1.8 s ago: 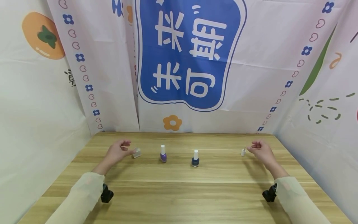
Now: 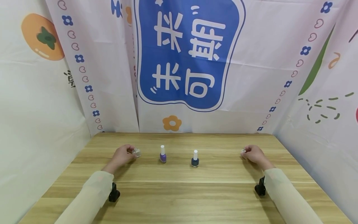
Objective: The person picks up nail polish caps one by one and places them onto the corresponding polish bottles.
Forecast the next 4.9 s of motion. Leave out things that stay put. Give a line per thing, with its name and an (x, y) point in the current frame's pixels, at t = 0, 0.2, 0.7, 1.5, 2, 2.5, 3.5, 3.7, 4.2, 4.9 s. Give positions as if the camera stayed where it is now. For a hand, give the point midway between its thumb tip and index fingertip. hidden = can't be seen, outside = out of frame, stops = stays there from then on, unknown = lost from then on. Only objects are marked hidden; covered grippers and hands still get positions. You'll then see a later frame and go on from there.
clear nail polish bottle: (136, 154) (137, 154) (136, 153) (136, 146) (141, 145) (149, 145) (173, 156) (175, 158) (183, 163) (187, 168)
white nail polish brush cap: (243, 152) (244, 152) (243, 151) (242, 146) (235, 144) (226, 142) (211, 145) (209, 147) (205, 152) (200, 159)
left hand: (131, 154) (131, 153) (130, 153) (131, 145) (135, 144) (144, 144) (167, 156) (170, 158) (177, 163) (182, 166)
right hand: (238, 153) (238, 153) (238, 153) (236, 148) (229, 145) (220, 143) (205, 147) (202, 149) (197, 154) (192, 161)

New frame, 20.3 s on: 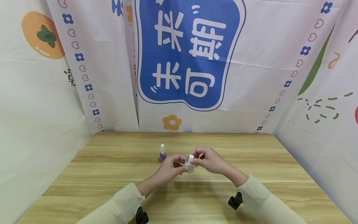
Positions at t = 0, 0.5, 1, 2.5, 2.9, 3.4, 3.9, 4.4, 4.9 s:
clear nail polish bottle: (190, 167) (190, 168) (189, 168) (191, 168) (192, 168) (196, 169) (202, 170) (205, 173) (204, 175)
white nail polish brush cap: (191, 159) (191, 159) (190, 159) (192, 159) (194, 160) (198, 160) (204, 162) (207, 166) (206, 168)
left hand: (184, 164) (184, 165) (184, 165) (185, 165) (187, 165) (191, 166) (196, 168) (199, 172) (199, 174)
right hand: (184, 160) (185, 160) (184, 160) (185, 160) (189, 160) (192, 161) (198, 164) (202, 168) (200, 170)

